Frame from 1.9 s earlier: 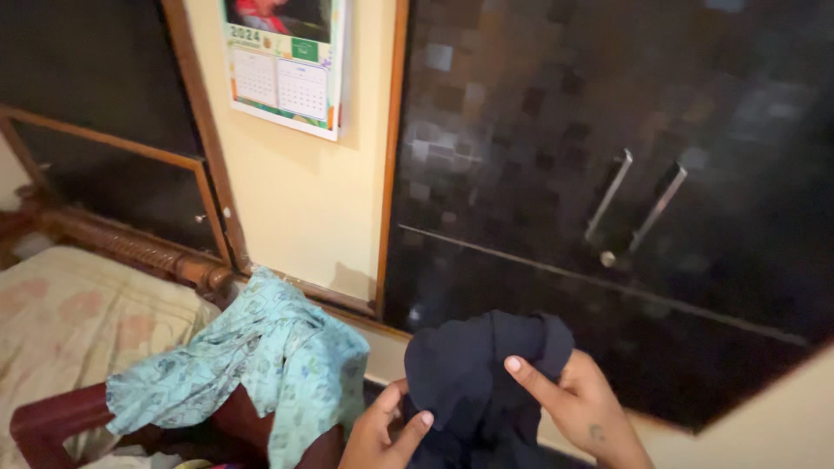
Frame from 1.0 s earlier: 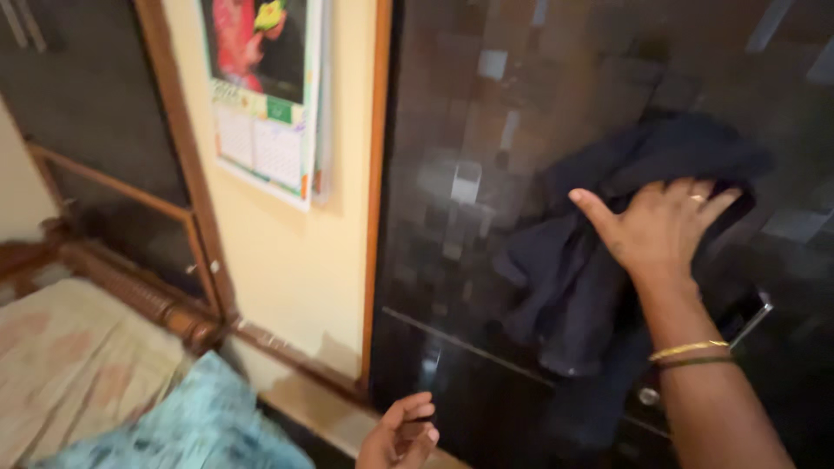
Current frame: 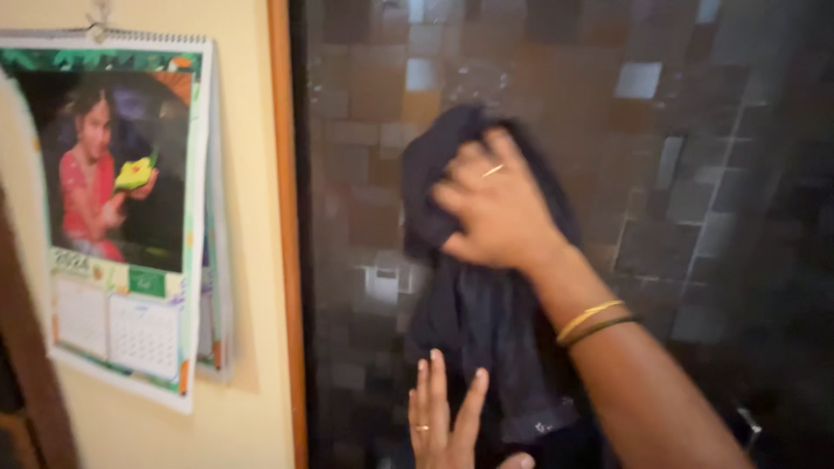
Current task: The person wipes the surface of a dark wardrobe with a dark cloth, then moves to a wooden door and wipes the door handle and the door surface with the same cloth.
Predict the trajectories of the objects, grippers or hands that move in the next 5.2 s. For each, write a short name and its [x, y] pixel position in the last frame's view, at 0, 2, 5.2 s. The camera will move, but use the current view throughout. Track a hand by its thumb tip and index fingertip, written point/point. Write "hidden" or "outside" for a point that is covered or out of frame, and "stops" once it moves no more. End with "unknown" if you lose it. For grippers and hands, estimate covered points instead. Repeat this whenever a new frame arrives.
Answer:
dark navy cloth: [489, 267] outside hidden
left hand: [534, 446]/[477, 365] [625, 434]/[562, 369] [740, 331]/[675, 252]
right hand: [434, 233]/[443, 191] outside unknown

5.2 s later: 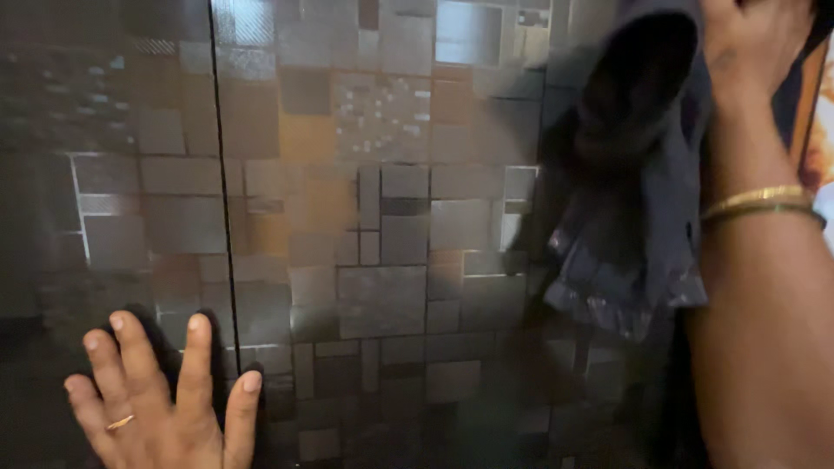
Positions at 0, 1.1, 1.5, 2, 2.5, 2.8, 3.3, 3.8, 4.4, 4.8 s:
dark navy cloth: hidden [368, 255] outside outside outside [232, 442] [477, 352] [502, 376] [364, 406] [314, 418]
left hand: [252, 377]/[198, 326] [232, 442]/[149, 386] outside outside outside outside [489, 453]/[482, 373] [469, 462]/[496, 410] outside/[375, 452] outside/[282, 460]

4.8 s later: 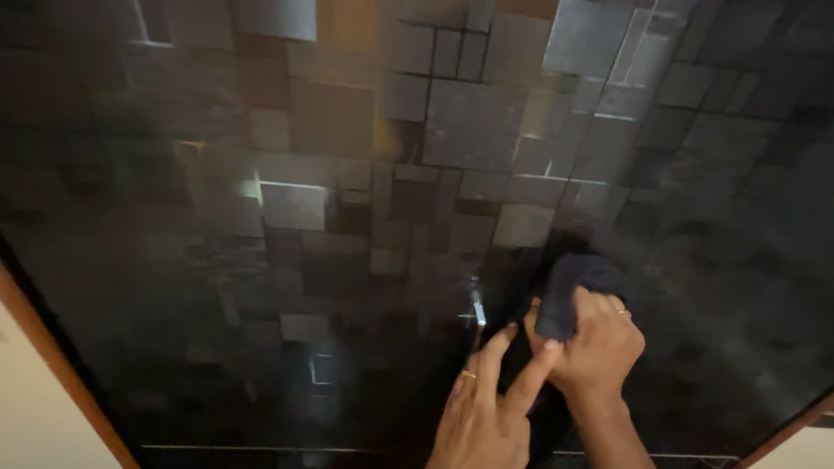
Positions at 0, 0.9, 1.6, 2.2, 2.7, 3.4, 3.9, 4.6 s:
dark navy cloth: [571, 313] [572, 314] [772, 358] [593, 390] [446, 372] [275, 316] [424, 222] [555, 239]
left hand: [513, 409]/[548, 344] [504, 413]/[498, 371] [715, 433]/[753, 401] [531, 439]/[557, 421] [377, 451]/[382, 434] [308, 420]/[238, 378] [458, 373]/[411, 285] [524, 367]/[556, 312]
right hand: [534, 303]/[560, 309] [501, 319]/[558, 278] [778, 323]/outside [591, 373]/[618, 360] [390, 375]/[438, 337] [236, 303]/[244, 266] [429, 64]/[464, 57] [563, 136]/[581, 121]

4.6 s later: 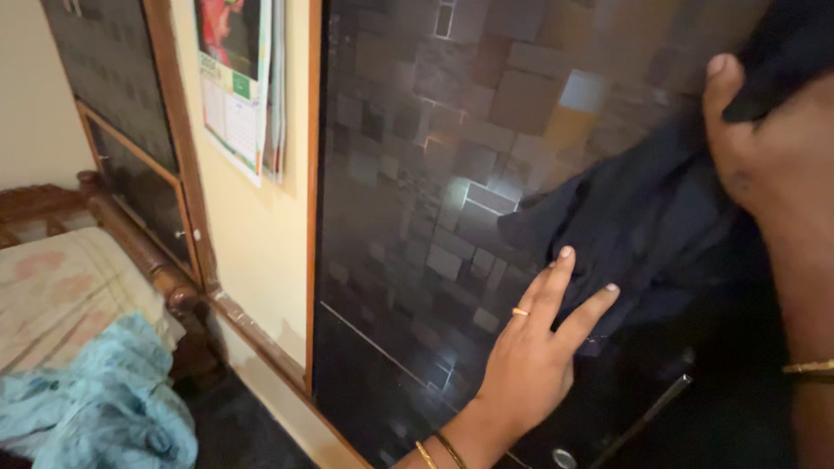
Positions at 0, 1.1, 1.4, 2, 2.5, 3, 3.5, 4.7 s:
dark navy cloth: [665, 215] [417, 180] [392, 166] [324, 147] [152, 241] [93, 218] [72, 262] [181, 230]
left hand: [557, 334]/[612, 287] [368, 299]/[382, 248] [345, 283]/[356, 234] [279, 264]/[282, 223] [209, 265]/[183, 245] [135, 305]/[102, 281] [29, 375]/[28, 348] [118, 260]/[132, 240]
right hand: [748, 94]/[792, 76] [373, 120]/[413, 100] [345, 107]/[382, 86] [264, 109]/[292, 78] [76, 218]/[79, 198] [28, 204]/[43, 185] [37, 225]/[60, 207] [193, 224]/[207, 217]

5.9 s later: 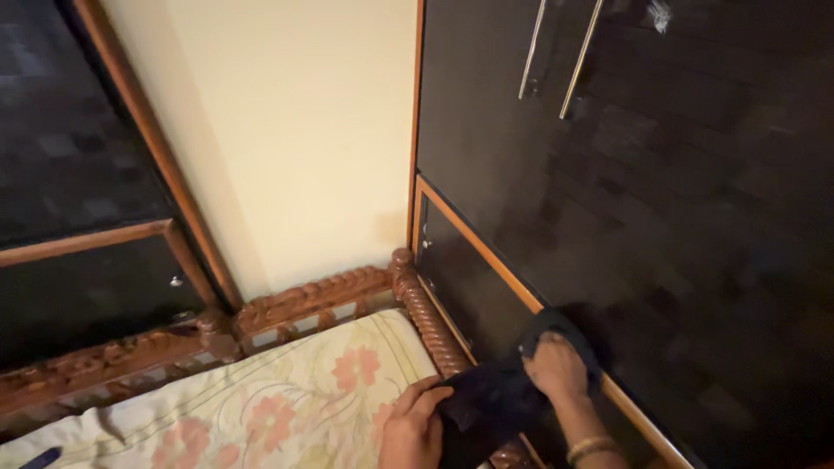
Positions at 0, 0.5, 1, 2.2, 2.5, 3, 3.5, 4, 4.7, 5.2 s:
dark navy cloth: [508, 384] [452, 343] [465, 345] [476, 266] [443, 248] [398, 248] [407, 260] [455, 323] [431, 443] outside
left hand: [428, 415]/[446, 390] [403, 392]/[416, 376] [414, 336]/[415, 318] [470, 245]/[449, 234] [424, 240]/[409, 234] [363, 275]/[350, 270] [378, 292]/[365, 283] [401, 339]/[394, 326] outside/[352, 437] outside/[313, 456]
right hand: [523, 350]/[545, 344] [449, 313]/[466, 297] [487, 311]/[505, 310] [478, 284]/[477, 281] [455, 251]/[455, 247] [425, 220]/[427, 213] [438, 228]/[437, 227] [490, 311]/[497, 305] [516, 380]/[473, 373] [414, 395]/[392, 385]

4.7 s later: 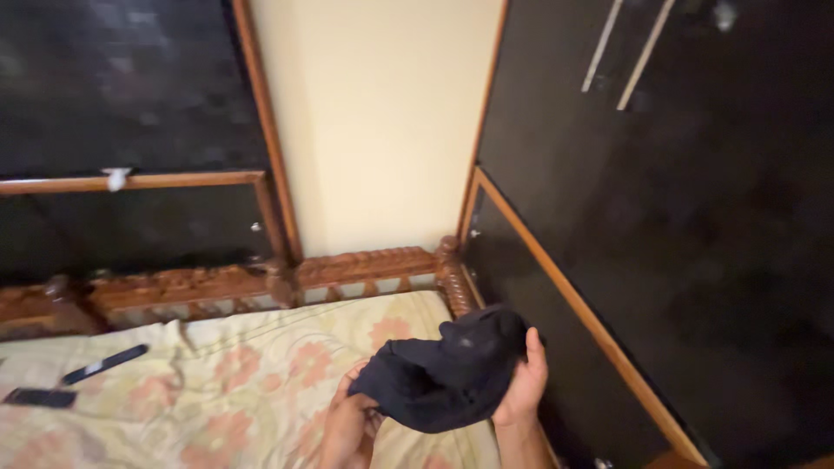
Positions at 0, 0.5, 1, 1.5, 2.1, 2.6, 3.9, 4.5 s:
dark navy cloth: [443, 375] [399, 389] [331, 359] [288, 352] [267, 333] [93, 343] [126, 283] [177, 247]
left hand: [374, 400]/[371, 362] [339, 379]/[336, 365] [288, 356]/[278, 338] [211, 366]/[191, 346] [165, 329]/[145, 314] outside [19, 282]/[3, 276] [83, 234]/[73, 230]
right hand: [532, 328]/[492, 316] [435, 322]/[416, 312] [358, 408]/[339, 358] [339, 349]/[331, 335] [342, 358]/[334, 336] [253, 299]/[257, 281] [247, 215]/[258, 202] [280, 182]/[284, 176]

